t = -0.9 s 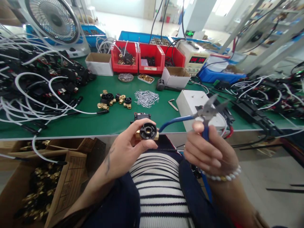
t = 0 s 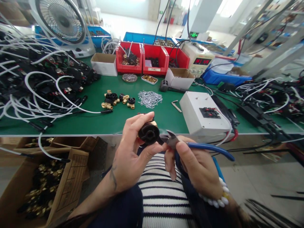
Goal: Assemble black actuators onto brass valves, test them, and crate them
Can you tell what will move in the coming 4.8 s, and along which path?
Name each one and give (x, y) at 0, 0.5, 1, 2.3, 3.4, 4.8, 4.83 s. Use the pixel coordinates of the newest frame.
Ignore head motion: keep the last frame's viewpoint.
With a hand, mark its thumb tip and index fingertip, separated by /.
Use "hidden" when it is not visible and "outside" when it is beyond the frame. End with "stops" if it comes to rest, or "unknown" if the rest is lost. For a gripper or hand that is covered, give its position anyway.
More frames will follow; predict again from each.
brass valve with black round top: (149, 132) (148, 138) (144, 139) (140, 144) (141, 140) (145, 126) (147, 127)
blue-handled cutting pliers: (183, 147) (177, 149) (171, 147) (162, 143) (163, 145) (169, 117) (171, 118)
left hand: (161, 143)/(152, 114) (167, 149)/(156, 127) (164, 146)/(152, 128) (160, 142)/(151, 138) (162, 147)/(153, 129) (149, 127)/(149, 120) (152, 130)/(151, 121)
right hand: (179, 141)/(165, 153) (167, 139)/(172, 180) (165, 136)/(161, 165) (158, 135)/(159, 164) (163, 136)/(160, 164) (164, 124)/(162, 119) (162, 126)/(159, 119)

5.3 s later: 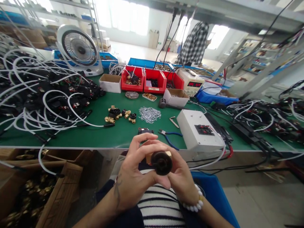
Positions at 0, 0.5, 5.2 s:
brass valve with black round top: (161, 162) (162, 151) hidden
left hand: (170, 174)/(165, 149) (137, 130)/(141, 140) outside
right hand: (155, 170)/(159, 146) (164, 162)/(162, 146) outside

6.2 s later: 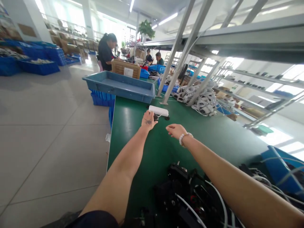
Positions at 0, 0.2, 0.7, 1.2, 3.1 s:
white power bank with short cable: (159, 111) (159, 111) (160, 109) (165, 113) (166, 125)
left hand: (157, 118)/(155, 113) (162, 118)/(160, 115) (164, 116)/(166, 118) (155, 109)/(157, 111) unknown
right hand: (163, 128)/(164, 129) (165, 122)/(165, 123) (167, 113)/(166, 115) (168, 109)/(168, 111) unknown

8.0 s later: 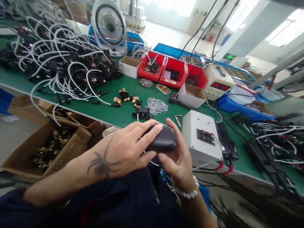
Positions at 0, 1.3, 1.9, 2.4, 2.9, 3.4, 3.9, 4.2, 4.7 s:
black earbud charging case: (161, 139) (150, 119) (137, 127) (126, 122) (126, 124) (134, 127) (132, 128) (132, 128) (132, 132)
black ear-hook earbud: hidden (144, 129) (129, 131) (121, 129) (120, 127) (122, 127) (124, 127) (126, 129) (126, 134)
left hand: (152, 149)/(161, 127) (139, 102)/(152, 98) (123, 110)/(125, 102) (113, 115)/(121, 106) (118, 125)/(119, 110) (126, 130)/(131, 125) (124, 134)/(124, 129) (120, 131)/(121, 119) (112, 122)/(119, 115)
right hand: (155, 153)/(165, 120) (145, 142)/(160, 113) (131, 142)/(144, 119) (121, 140)/(134, 117) (119, 141)/(135, 118) (142, 120)/(135, 117) (143, 120)/(133, 117) (146, 119)/(135, 115) (152, 122)/(134, 121)

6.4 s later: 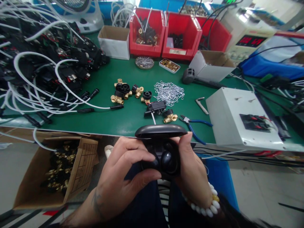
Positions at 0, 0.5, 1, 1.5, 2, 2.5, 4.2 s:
black earbud charging case: (161, 151) (162, 151) (162, 153) (163, 152) (163, 151) (160, 152) (160, 159)
black ear-hook earbud: (152, 161) (151, 162) (134, 157) (115, 151) (115, 148) (139, 161) (152, 166)
right hand: (183, 129)/(153, 130) (183, 129)/(155, 131) (186, 129)/(154, 131) (186, 125)/(156, 132) (183, 125)/(155, 132) (179, 128)/(151, 132) (191, 135)/(151, 136)

